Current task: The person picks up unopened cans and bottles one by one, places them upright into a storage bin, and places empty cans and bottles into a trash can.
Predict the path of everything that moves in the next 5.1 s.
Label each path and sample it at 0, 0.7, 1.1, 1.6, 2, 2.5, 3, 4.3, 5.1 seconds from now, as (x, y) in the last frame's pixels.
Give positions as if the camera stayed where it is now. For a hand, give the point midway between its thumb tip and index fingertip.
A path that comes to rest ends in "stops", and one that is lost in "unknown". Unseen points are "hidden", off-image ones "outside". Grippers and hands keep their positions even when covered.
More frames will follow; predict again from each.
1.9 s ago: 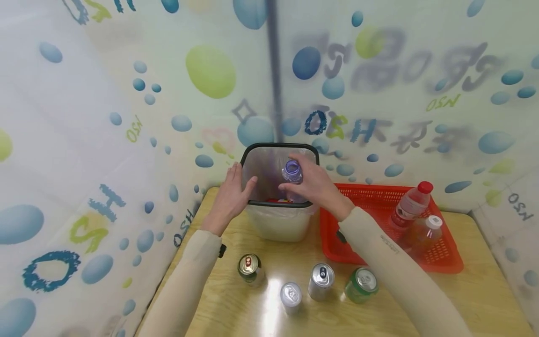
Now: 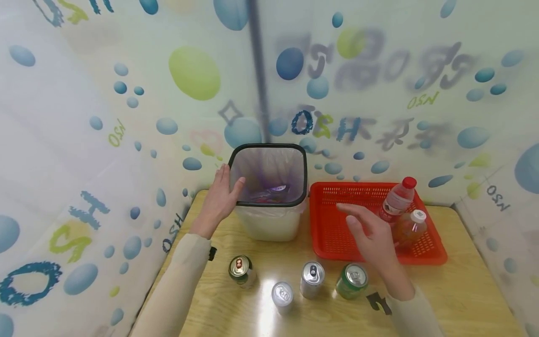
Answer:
green can with silver top: (352, 281) (352, 281) (352, 281) (352, 281) (352, 281) (353, 281) (352, 284) (362, 273) (370, 256)
right hand: (338, 211) (348, 236) (350, 248) (349, 264) (353, 275) (346, 280) (343, 282) (349, 269) (358, 248)

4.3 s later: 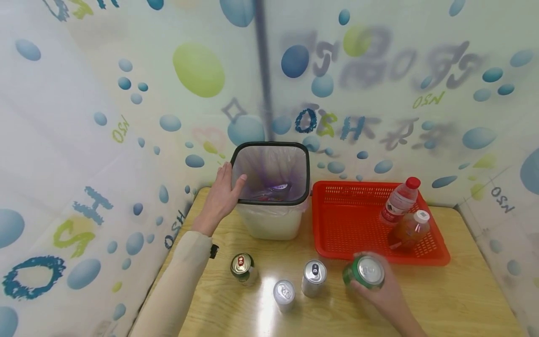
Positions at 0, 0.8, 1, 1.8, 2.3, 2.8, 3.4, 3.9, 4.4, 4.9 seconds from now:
green can with silver top: (365, 272) (373, 256) (376, 247) (381, 228) (379, 224) (375, 235) (378, 238) (381, 237) stops
right hand: (351, 268) (360, 248) (364, 240) (373, 218) (372, 217) (365, 232) (369, 232) (375, 234) (403, 238) (428, 236)

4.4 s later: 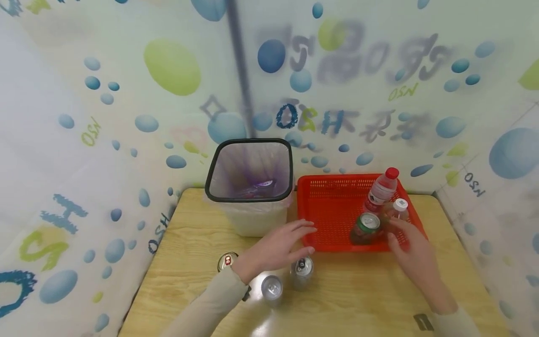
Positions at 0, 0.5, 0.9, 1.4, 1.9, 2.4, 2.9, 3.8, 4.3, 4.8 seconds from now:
tall silver can with black tab: (302, 272) (302, 272) (307, 271) (335, 277) (354, 278) (351, 277) (351, 277) (351, 277) (361, 257) (367, 219)
left hand: (311, 241) (307, 265) (311, 271) (336, 278) (356, 279) (337, 262) (295, 247) (282, 247) stops
right hand: (384, 228) (407, 225) (417, 228) (418, 231) (417, 235) (385, 250) (345, 269) (339, 270) (349, 248) (357, 207)

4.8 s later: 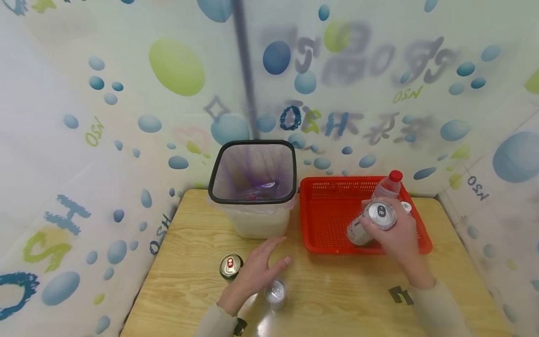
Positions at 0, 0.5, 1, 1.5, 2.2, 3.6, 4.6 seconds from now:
tall silver can with black tab: (371, 222) (368, 200) (361, 194) (356, 198) (357, 204) stops
right hand: (362, 209) (361, 186) (356, 181) (350, 190) (350, 197) (432, 204) (419, 229)

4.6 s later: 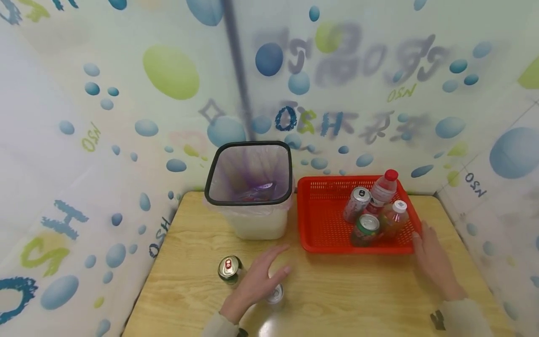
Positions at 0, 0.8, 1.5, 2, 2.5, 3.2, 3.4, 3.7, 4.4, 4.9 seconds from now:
slim red can with silver top: (274, 295) (274, 295) (273, 291) (283, 284) (296, 270) (317, 240) (324, 231) (330, 223) (339, 220) (340, 222)
left hand: (284, 257) (274, 282) (281, 291) (291, 284) (306, 269) (327, 239) (331, 229) (336, 219) (343, 218) (344, 220)

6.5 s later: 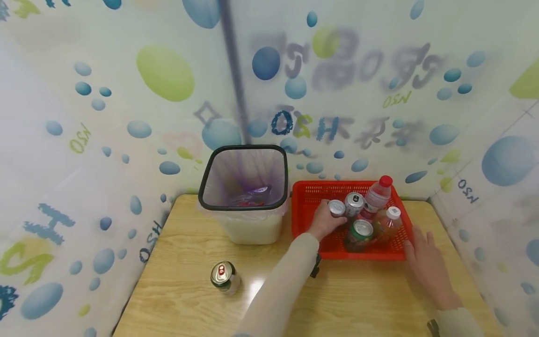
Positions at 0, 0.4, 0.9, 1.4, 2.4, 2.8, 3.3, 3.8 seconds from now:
left hand: (336, 211) (332, 208) (329, 218) (316, 248) (253, 270) (232, 268) (221, 267) (221, 269)

